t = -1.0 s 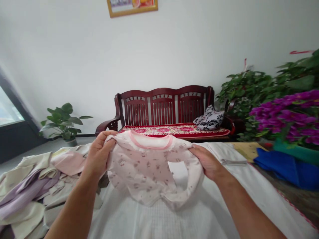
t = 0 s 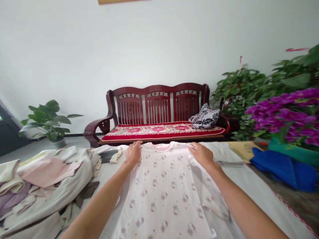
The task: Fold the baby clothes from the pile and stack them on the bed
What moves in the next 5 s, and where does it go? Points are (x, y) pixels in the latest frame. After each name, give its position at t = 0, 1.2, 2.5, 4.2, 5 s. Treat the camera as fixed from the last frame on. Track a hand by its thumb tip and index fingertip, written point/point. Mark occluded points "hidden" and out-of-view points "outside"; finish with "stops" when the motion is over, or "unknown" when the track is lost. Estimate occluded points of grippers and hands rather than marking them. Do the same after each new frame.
pale pink printed baby shirt: (163, 189) (164, 193) (158, 189) (157, 188) (162, 193)
left hand: (139, 148)/(142, 142) (156, 173)/(157, 166) (93, 183)/(100, 178) (106, 159)/(108, 160) (148, 174)/(147, 164)
right hand: (191, 147)/(190, 146) (194, 170)/(189, 164) (180, 178)/(177, 169) stops

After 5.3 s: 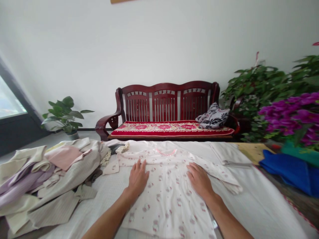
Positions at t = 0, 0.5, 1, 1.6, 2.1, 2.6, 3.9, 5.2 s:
pale pink printed baby shirt: (167, 187) (166, 189) (165, 186) (165, 181) (164, 181) (164, 178) (166, 187) (165, 189)
left hand: (147, 171)/(145, 160) (137, 195)/(144, 178) (142, 156)/(142, 159) (146, 151)/(146, 150) (149, 151)/(148, 150) (147, 149)/(147, 148) (139, 183)/(138, 176) (161, 187)/(160, 173)
right hand: (190, 171)/(186, 166) (192, 170)/(188, 166) (192, 153)/(189, 151) (189, 154)/(187, 153) (181, 151)/(183, 153) (181, 147)/(180, 147) (197, 190)/(195, 185) (173, 194)/(172, 178)

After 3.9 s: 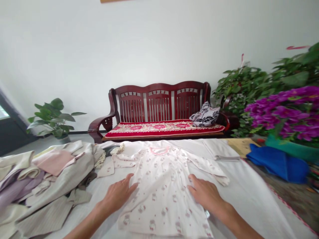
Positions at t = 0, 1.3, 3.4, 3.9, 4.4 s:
left hand: (136, 183)/(134, 176) (157, 185)/(156, 172) (153, 187)/(154, 175) (152, 187)/(154, 175) (160, 179)/(164, 178)
right hand: (191, 185)/(190, 180) (169, 191)/(168, 175) (227, 168)/(227, 162) unknown

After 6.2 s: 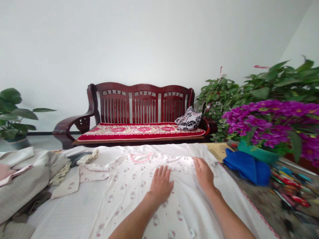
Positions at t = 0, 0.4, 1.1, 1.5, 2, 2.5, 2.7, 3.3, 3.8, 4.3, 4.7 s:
left hand: (173, 180)/(170, 169) (175, 177)/(172, 167) (170, 161)/(172, 161) (178, 167)/(176, 158) (182, 168)/(178, 156) (187, 177)/(185, 166) (186, 176)/(186, 167) (191, 182)/(189, 169) (168, 182)/(171, 176) (86, 174)/(82, 171) (70, 176)/(71, 176)
right hand: (196, 161)/(192, 158) (212, 164)/(216, 165) (219, 162)/(219, 163) (214, 162)/(215, 165) (216, 162)/(217, 163) (216, 161)/(218, 164) (216, 162)/(218, 164) (214, 160)/(211, 156) (182, 170)/(179, 164) (182, 170)/(181, 165) (183, 170)/(181, 165)

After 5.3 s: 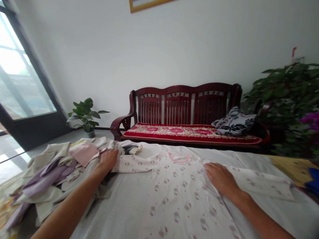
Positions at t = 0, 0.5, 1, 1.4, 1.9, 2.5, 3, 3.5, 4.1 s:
left hand: (116, 156)/(117, 156) (140, 154)/(141, 156) (149, 153)/(149, 153) (149, 153)/(151, 153) (139, 164)/(139, 158) (164, 172)/(161, 162) (162, 182)/(160, 170) (122, 166)/(126, 160) (112, 162)/(117, 156)
right hand: (208, 170)/(203, 169) (156, 177)/(154, 167) (155, 178)/(153, 170) (151, 184)/(149, 172) (151, 184)/(150, 171) (183, 178)/(184, 167) (193, 186)/(194, 174) (186, 188)/(184, 179) (167, 171)/(166, 166)

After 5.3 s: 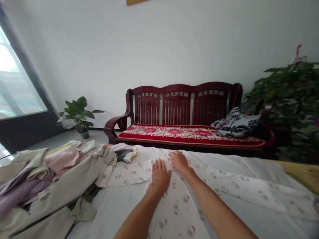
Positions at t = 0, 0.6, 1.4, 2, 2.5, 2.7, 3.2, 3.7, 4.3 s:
left hand: (169, 169)/(164, 160) (172, 171)/(169, 160) (174, 169)/(174, 160) (186, 160)/(186, 160) (185, 157)/(187, 158) (185, 157)/(187, 157) (195, 171)/(192, 160) (195, 171)/(191, 159) (170, 169)/(166, 158)
right hand: (172, 157)/(169, 155) (170, 155)/(169, 157) (206, 165)/(200, 158) (203, 168)/(195, 163) (198, 168)/(190, 165) (199, 168)/(190, 164) (199, 167)/(194, 164) (201, 167)/(199, 163) (189, 169)/(189, 160)

